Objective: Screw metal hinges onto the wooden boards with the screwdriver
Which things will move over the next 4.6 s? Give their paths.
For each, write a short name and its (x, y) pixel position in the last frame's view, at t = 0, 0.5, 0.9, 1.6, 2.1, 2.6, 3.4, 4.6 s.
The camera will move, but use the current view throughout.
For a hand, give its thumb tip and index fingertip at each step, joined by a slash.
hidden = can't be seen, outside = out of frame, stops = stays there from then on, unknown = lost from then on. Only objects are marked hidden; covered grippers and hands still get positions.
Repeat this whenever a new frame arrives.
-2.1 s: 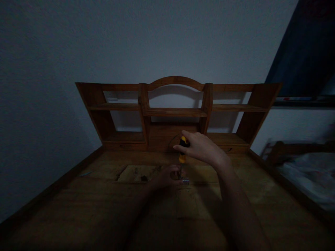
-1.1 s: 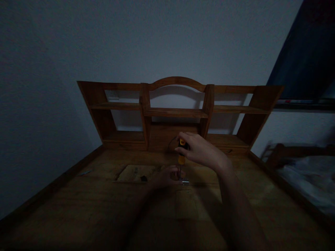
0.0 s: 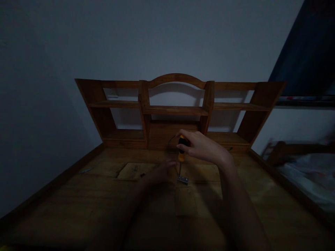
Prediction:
right hand: (179, 146)/(177, 139) (178, 141)/(178, 136) (177, 139)/(178, 133) (176, 137)/(180, 135) (176, 139)/(175, 136) (178, 140)/(176, 135) (175, 144)/(174, 136) (179, 144)/(178, 137)

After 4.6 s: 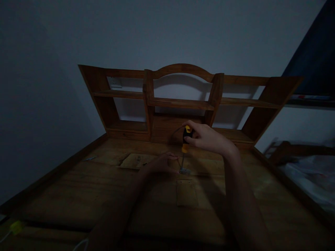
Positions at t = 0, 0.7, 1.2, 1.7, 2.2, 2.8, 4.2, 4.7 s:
right hand: (183, 137)/(183, 130) (182, 133)/(184, 126) (181, 136)/(179, 126) (182, 134)/(183, 124) (182, 134)/(180, 124) (178, 132)/(182, 127) (183, 135)/(182, 128) (181, 137)/(182, 126)

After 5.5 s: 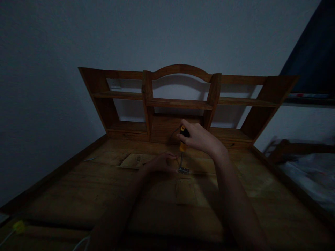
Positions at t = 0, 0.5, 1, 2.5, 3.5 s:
yellow and black screwdriver: (183, 142) (182, 142) (182, 141) (182, 133) (198, 113)
left hand: (177, 173)/(178, 159) (176, 173)/(178, 158) (176, 173)/(178, 159) (179, 175)/(180, 161) (185, 171)/(185, 162)
right hand: (179, 135)/(180, 131) (183, 138)/(178, 125) (180, 138)/(179, 127) (186, 129)/(181, 116) (205, 108)/(210, 85)

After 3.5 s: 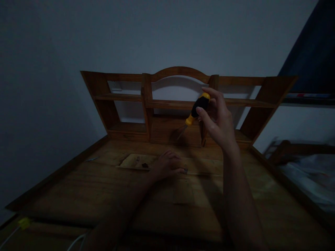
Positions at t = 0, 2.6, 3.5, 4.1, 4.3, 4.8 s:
yellow and black screwdriver: (194, 114) (223, 113) (216, 122) (204, 132) (197, 138) (192, 139)
left hand: (184, 171)/(184, 163) (123, 147)/(123, 146) (187, 166)/(187, 165) stops
right hand: (200, 110)/(205, 87) (229, 108)/(234, 88) (220, 116)/(218, 102) (208, 125)/(206, 113) (199, 131)/(198, 122) (193, 133)/(191, 125)

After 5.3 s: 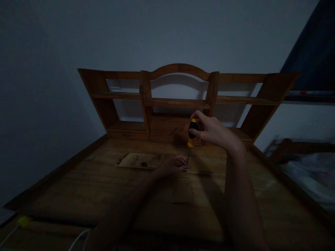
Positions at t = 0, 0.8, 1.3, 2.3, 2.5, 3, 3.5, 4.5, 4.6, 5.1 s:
left hand: (188, 168)/(187, 165) (188, 167)/(188, 165) (188, 168)/(188, 166) (187, 167)/(188, 165) (188, 167)/(189, 165) (178, 176)/(181, 157) (175, 176)/(179, 158) stops
right hand: (194, 130)/(192, 122) (194, 132)/(191, 125) (194, 132)/(194, 126) (192, 130)/(189, 123) (185, 128)/(190, 125) (186, 127)/(185, 121) (189, 131)/(184, 119) (188, 129)/(188, 125) (187, 130)/(189, 127) (186, 130)/(185, 126)

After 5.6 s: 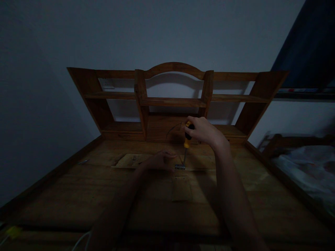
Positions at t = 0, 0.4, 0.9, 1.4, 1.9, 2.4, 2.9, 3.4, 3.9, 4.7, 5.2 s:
yellow and black screwdriver: (187, 139) (188, 140) (188, 139) (186, 139) (187, 140) (186, 139) (184, 138) (180, 139) stops
right hand: (183, 127)/(186, 127) (184, 128)/(186, 127) (182, 126)/(190, 126) (182, 130)/(186, 126) (185, 130)/(185, 128) (184, 133)/(186, 128) (182, 132)/(185, 126) (177, 134)/(180, 128) (179, 133)/(182, 129) (179, 133)/(180, 128) (173, 132)/(178, 125)

